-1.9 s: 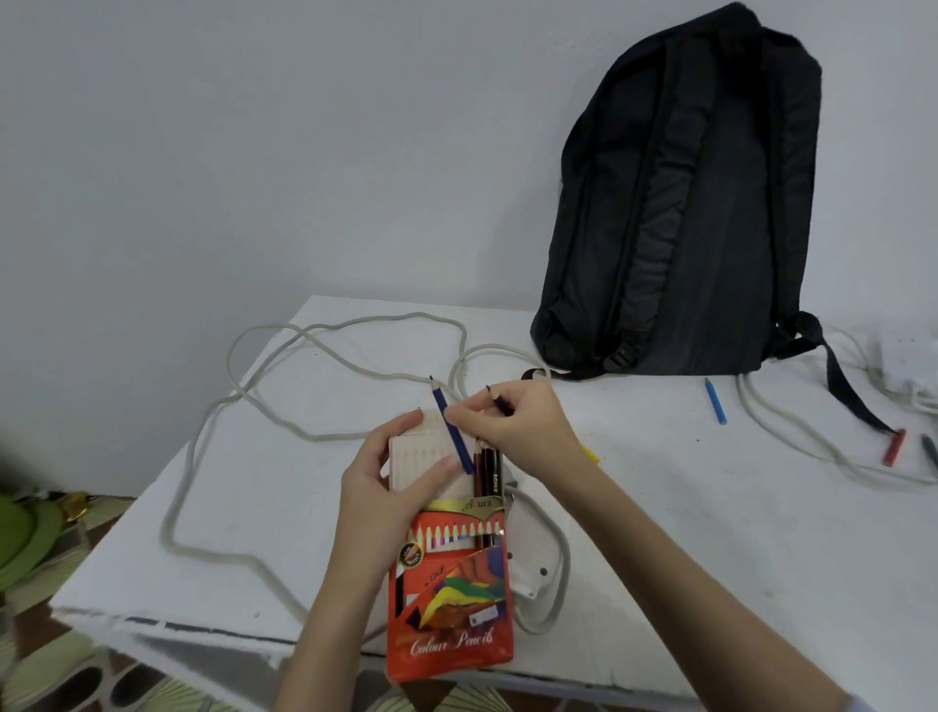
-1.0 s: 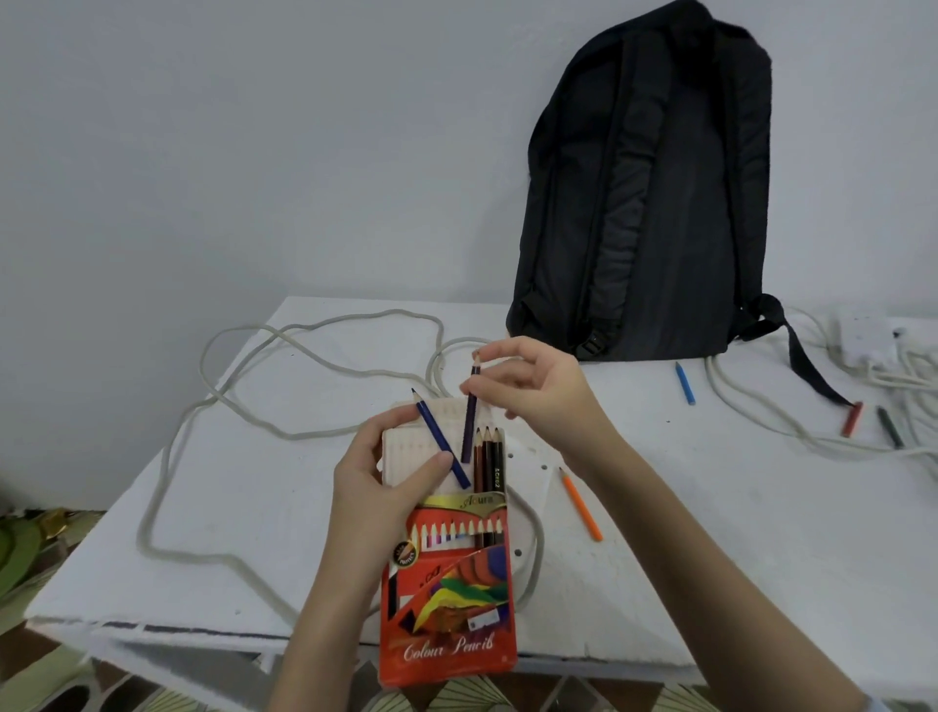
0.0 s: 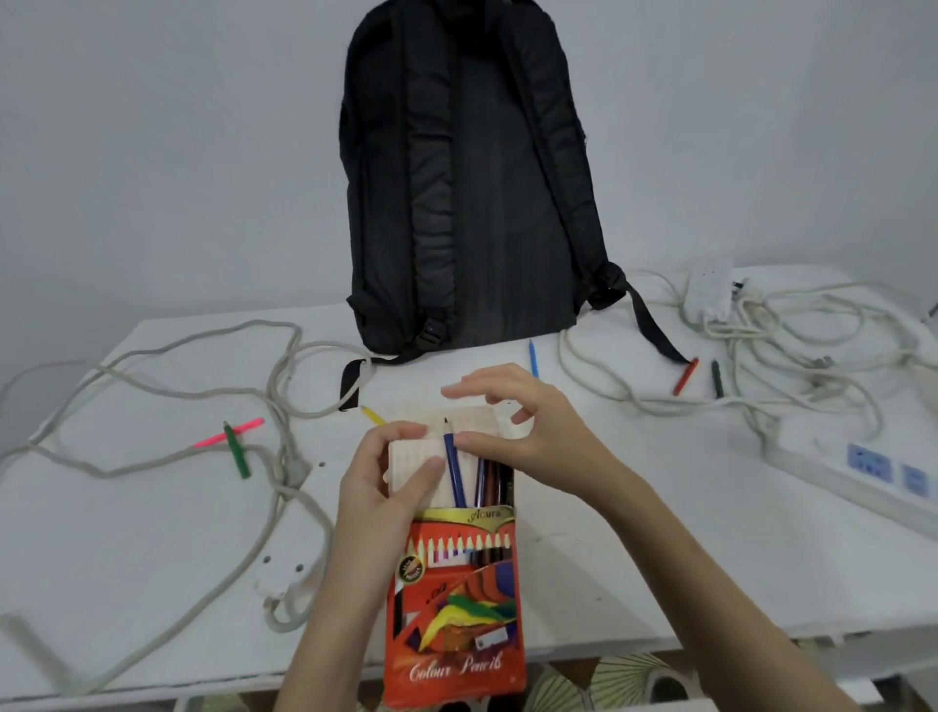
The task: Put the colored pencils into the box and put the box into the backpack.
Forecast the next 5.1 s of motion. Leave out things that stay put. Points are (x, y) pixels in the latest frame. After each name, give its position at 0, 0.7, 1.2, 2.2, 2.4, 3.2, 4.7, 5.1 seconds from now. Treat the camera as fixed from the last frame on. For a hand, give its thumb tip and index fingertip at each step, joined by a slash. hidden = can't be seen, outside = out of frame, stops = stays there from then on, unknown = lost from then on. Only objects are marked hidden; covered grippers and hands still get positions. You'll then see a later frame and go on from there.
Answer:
red colored pencil box: (454, 575) (532, 546) (557, 537) (594, 551) (586, 554) (590, 541) (592, 547) (573, 550)
dark blue pencil: (454, 465) (518, 458) (552, 451) (591, 466) (580, 468) (584, 457) (588, 461) (565, 465)
dark purple pencil: (481, 483) (527, 456) (560, 451) (600, 464) (589, 467) (593, 455) (596, 459) (573, 463)
light blue pencil: (533, 360) (535, 353) (553, 370) (581, 468) (570, 471) (572, 458) (576, 464) (555, 469)
red pencil: (684, 376) (684, 376) (684, 376) (684, 376) (684, 376) (684, 376) (690, 391) (641, 350)
dark green pencil: (717, 379) (717, 379) (717, 379) (717, 379) (717, 379) (728, 386) (690, 334) (665, 327)
left hand: (445, 451)/(429, 434) (490, 433)/(474, 436) (482, 414)/(510, 423) (561, 457)/(546, 433) (551, 461)/(535, 436) (554, 450)/(538, 426) (533, 441)/(539, 432) (494, 444)/(515, 438)
right hand: (451, 437)/(440, 397) (525, 380)/(530, 377) (553, 360)/(547, 314) (658, 348)/(655, 346) (756, 295)/(751, 289) (714, 355)/(707, 352) (668, 362)/(694, 367) (643, 344)/(658, 360)

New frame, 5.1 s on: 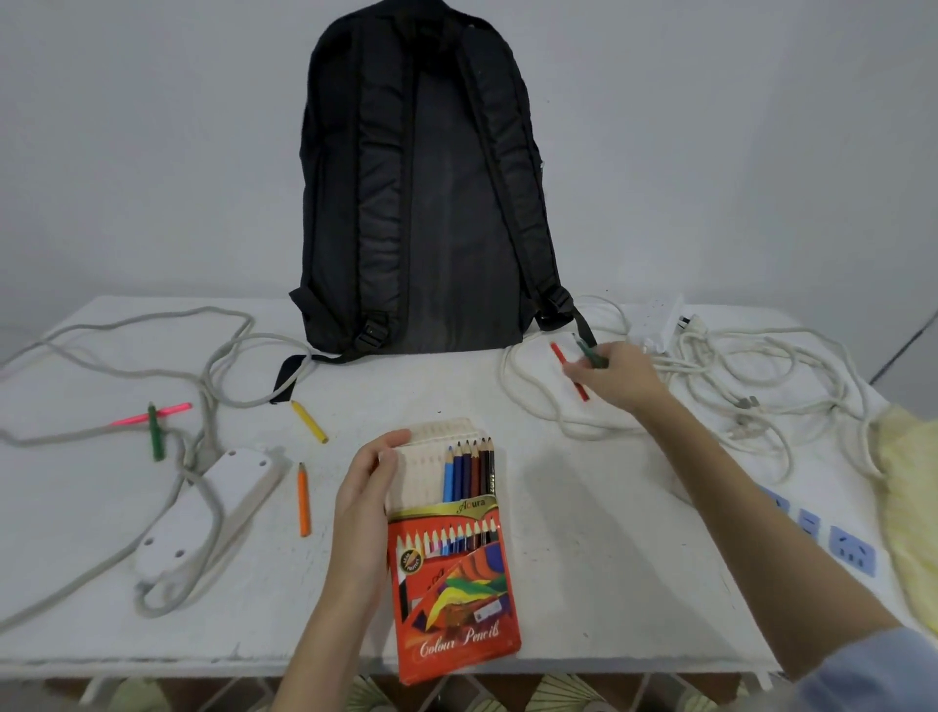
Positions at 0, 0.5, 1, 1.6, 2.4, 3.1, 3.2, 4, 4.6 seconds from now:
red colored pencil box: (450, 559) (377, 525) (302, 502) (224, 499) (38, 516) (31, 524) (33, 526) (60, 532) (58, 531)
dark blue pencil: (457, 474) (379, 448) (315, 429) (239, 422) (42, 431) (36, 439) (38, 441) (76, 444) (72, 447)
dark purple pencil: (466, 473) (388, 446) (323, 427) (247, 421) (54, 427) (47, 436) (49, 438) (85, 442) (82, 445)
light blue pencil: (448, 477) (371, 457) (305, 430) (230, 426) (28, 437) (23, 445) (24, 447) (62, 449) (60, 453)
red pencil: (570, 371) (370, 409) (279, 401) (202, 401) outside outside outside (20, 449) (25, 458)
dark green pencil: (589, 351) (385, 373) (291, 347) (186, 373) outside outside outside (3, 453) outside
green pencil: (155, 432) (155, 432) (155, 432) (155, 432) (155, 432) (153, 368) (159, 384) (52, 355) (48, 372)
neon pink pencil: (151, 415) (151, 415) (151, 415) (151, 415) (151, 415) (151, 415) (150, 412) (6, 373) (10, 416)
left hand: (389, 446)/(411, 442) (325, 426)/(345, 404) (277, 423)/(277, 380) (200, 417)/(203, 373) outside outside outside outside/(20, 415) outside/(25, 409)
right hand: (569, 365)/(580, 383) (366, 397)/(366, 394) (281, 355)/(289, 353) (224, 364)/(230, 341) (126, 395)/(161, 383) (154, 377)/(157, 387) (154, 393)/(152, 395) outside/(23, 388) outside/(37, 393)

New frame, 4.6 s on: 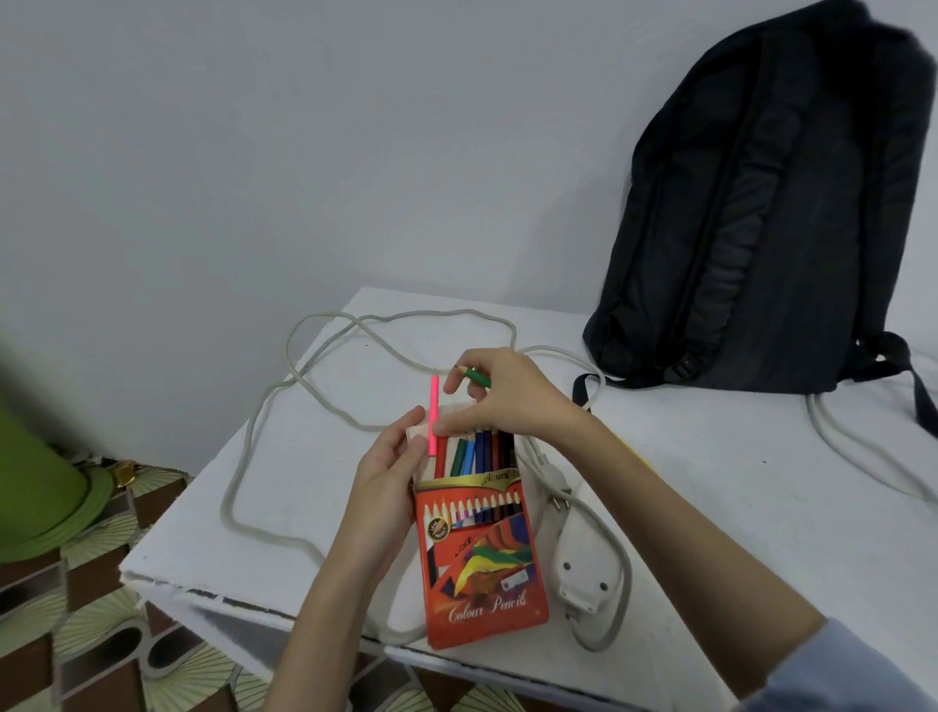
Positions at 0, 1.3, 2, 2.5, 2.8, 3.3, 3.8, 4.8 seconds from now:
red colored pencil box: (478, 536) (483, 529) (489, 530) (529, 530) (595, 533) (682, 565) (731, 615) (628, 567)
dark blue pencil: (479, 452) (488, 451) (495, 448) (548, 443) (601, 442) (686, 465) (739, 511) (619, 470)
dark purple pencil: (488, 452) (495, 450) (502, 447) (557, 443) (611, 443) (695, 466) (751, 512) (628, 468)
light blue pencil: (469, 457) (479, 454) (485, 455) (537, 445) (589, 443) (675, 465) (727, 511) (611, 471)
red pencil: (441, 457) (461, 454) (466, 452) (510, 440) (557, 437) (644, 463) (696, 507) (585, 475)
dark green pencil: (459, 457) (469, 454) (475, 459) (527, 446) (577, 442) (664, 464) (717, 509) (602, 472)
green pencil: (475, 377) (485, 382) (485, 406) (533, 400) (572, 425) (657, 464) (710, 508) (597, 474)
neon pink pencil: (434, 414) (447, 420) (455, 430) (508, 419) (555, 414) (639, 439) (690, 506) (585, 478)
orange pencil: hidden hidden hidden (673, 540) (673, 540) hidden hidden (685, 440)
left hand: (422, 430)/(430, 406) (455, 434)/(454, 405) (454, 458)/(455, 404) (504, 449)/(506, 390) (562, 451)/(549, 384) (675, 465)/(615, 404) (665, 476)/(683, 446) (555, 478)/(553, 429)
right hand: (430, 422)/(448, 394) (439, 407)/(444, 385) (481, 375)/(482, 365) (535, 370)/(532, 355) (567, 404)/(570, 382) (628, 406)/(613, 402) (666, 467)/(659, 476) (661, 444)/(649, 433)

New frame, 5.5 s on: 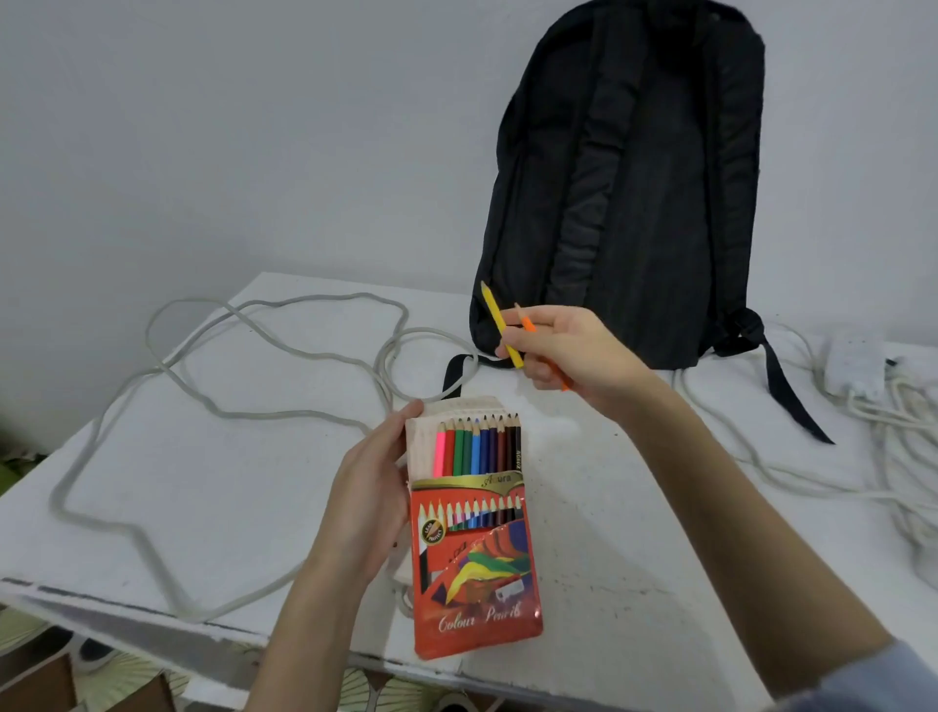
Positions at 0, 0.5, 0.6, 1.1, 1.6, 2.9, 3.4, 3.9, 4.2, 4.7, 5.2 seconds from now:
red colored pencil box: (472, 536) (489, 547) (489, 550) (486, 538) (497, 533) (510, 505) (514, 509) (531, 514) (530, 483) (555, 460) (560, 468)
dark blue pencil: (484, 448) (506, 459) (505, 460) (504, 451) (511, 448) (517, 441) (520, 442) hidden hidden hidden hidden
dark purple pencil: (492, 448) (514, 459) (514, 460) (512, 451) (520, 448) (524, 440) (528, 441) hidden hidden hidden hidden
light blue pencil: (475, 449) (497, 460) (497, 462) (495, 452) (502, 448) (508, 442) (511, 443) (525, 452) (531, 432) hidden hidden
red pencil: (448, 451) (470, 459) (470, 460) (467, 452) (475, 447) (483, 444) (486, 446) (501, 453) hidden hidden hidden
dark green pencil: (466, 449) (488, 459) (488, 460) (486, 452) (494, 448) (499, 442) (502, 444) (517, 453) (522, 433) hidden hidden
green pencil: (457, 451) (479, 459) (479, 460) (478, 452) (485, 448) (492, 443) (495, 445) (509, 454) (515, 432) hidden hidden
neon pink pencil: (440, 451) (460, 459) (460, 461) (457, 452) (466, 447) (474, 447) (477, 447) (492, 454) (499, 428) hidden hidden
orange pencil: (542, 346) (485, 380) (485, 389) (515, 375) (460, 421) (468, 446) (473, 447) (488, 453) hidden hidden hidden
yellow pencil: (501, 324) (450, 387) (447, 399) (434, 414) (444, 425) (458, 446) (460, 442) (477, 446) (483, 430) hidden hidden
left hand: (412, 410)/(449, 416) (420, 413)/(466, 408) (417, 413)/(465, 407) (443, 432)/(460, 401) (453, 430)/(462, 393) (467, 445)/(463, 386) (477, 442)/(451, 377) (481, 447)/(485, 411) (506, 423)/(485, 369) (527, 394)/(546, 393) (532, 420)/(541, 410)
right hand: (506, 335)/(492, 330) (441, 404)/(451, 397) (433, 408)/(455, 407) (476, 336)/(452, 342) (445, 386)/(454, 361) (531, 423)/(518, 409) (530, 423)/(528, 387) (548, 412)/(538, 403) (555, 396)/(552, 371) (584, 410)/(581, 397) (585, 407)/(574, 415)

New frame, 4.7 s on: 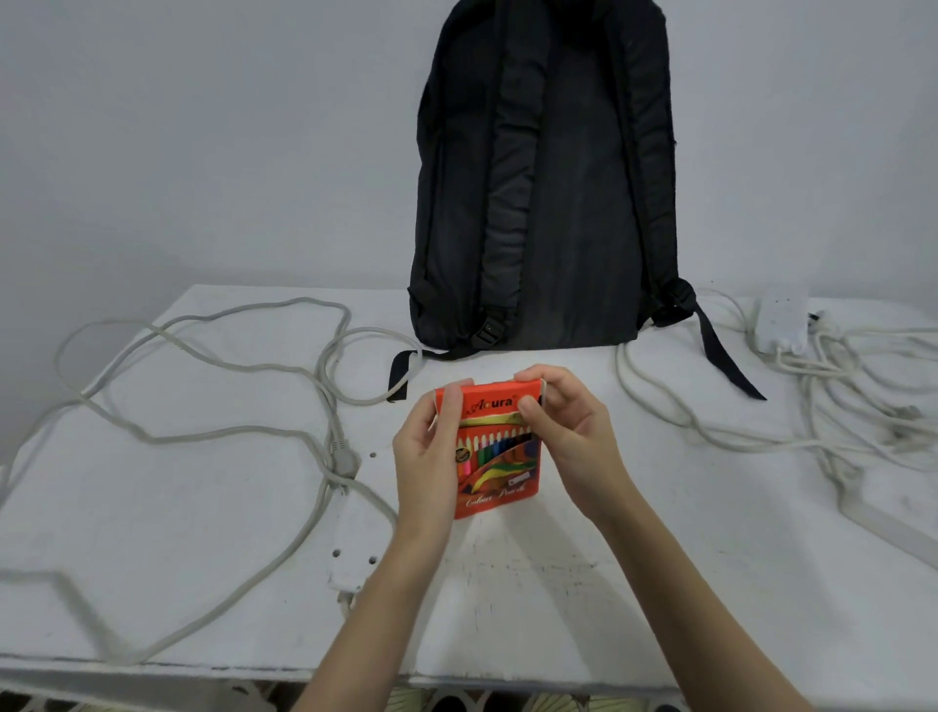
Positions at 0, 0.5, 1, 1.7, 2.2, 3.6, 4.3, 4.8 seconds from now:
red colored pencil box: (491, 448) (497, 455) (503, 462) (546, 442) (672, 267) (785, 273) (817, 515) (774, 617)
black backpack: (544, 173) (544, 173) (544, 173) (544, 173) (544, 173) (606, 337) (670, 557) (627, 554)
left hand: (456, 385)/(476, 381) (464, 411)/(472, 400) (487, 425)/(476, 410) (530, 362)/(526, 367) (504, 218)/(501, 207) (484, 263)/(514, 248) (590, 398)/(638, 324) (570, 369)/(548, 324)
right hand: (517, 394)/(513, 382) (518, 391)/(508, 401) (521, 398)/(508, 410) (551, 385)/(554, 378) (702, 212)/(678, 229) (781, 229)/(766, 246) (790, 426)/(774, 444) (771, 555)/(746, 566)

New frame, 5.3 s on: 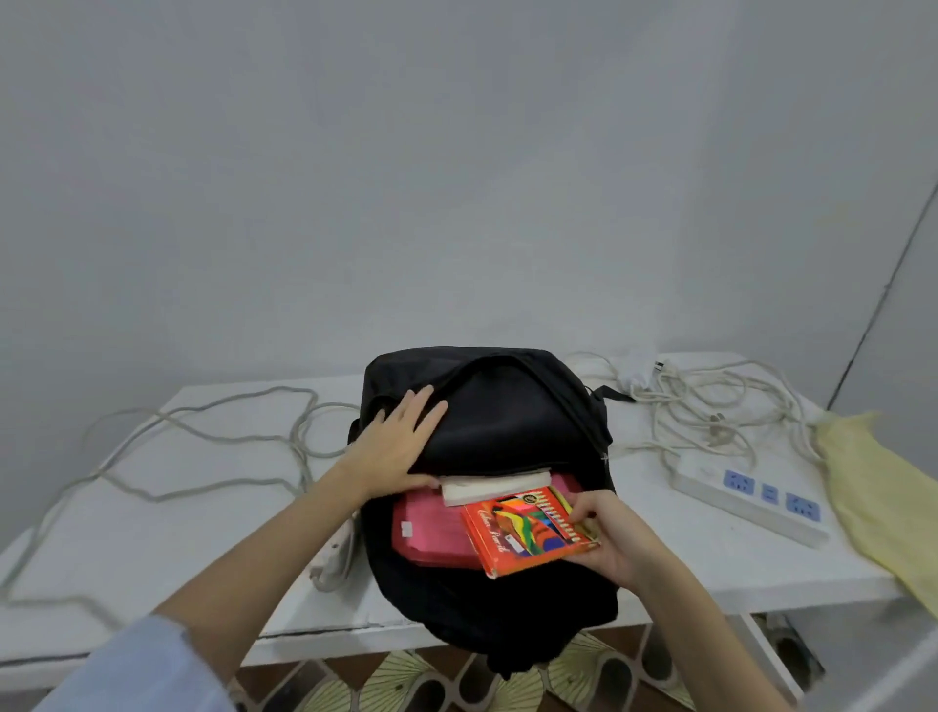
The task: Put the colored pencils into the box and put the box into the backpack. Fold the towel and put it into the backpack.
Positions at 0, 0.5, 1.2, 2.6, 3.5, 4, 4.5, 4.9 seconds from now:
red colored pencil box: (528, 530) (510, 481) (426, 462) (442, 441) hidden hidden hidden hidden
black backpack: (484, 499) (498, 490) (501, 482) (503, 479) (495, 478) (486, 479) (502, 479) (502, 479)
yellow towel: (884, 499) (884, 499) (884, 499) (884, 499) (884, 499) (884, 499) outside outside
left hand: (442, 485)/(440, 396) (443, 400)/(447, 362) (443, 419)/(448, 383) (455, 412)/(455, 372) (438, 348)/(434, 408) (533, 462)/(523, 445) (792, 464)/(759, 437) (832, 414)/(805, 407)
right hand: (562, 523)/(552, 508) (538, 501)/(535, 493) (426, 461)/(445, 450) (465, 447)/(465, 426) (632, 459)/(607, 464) (629, 469)/(634, 464) (884, 494)/(877, 493) (876, 378)/(878, 376)

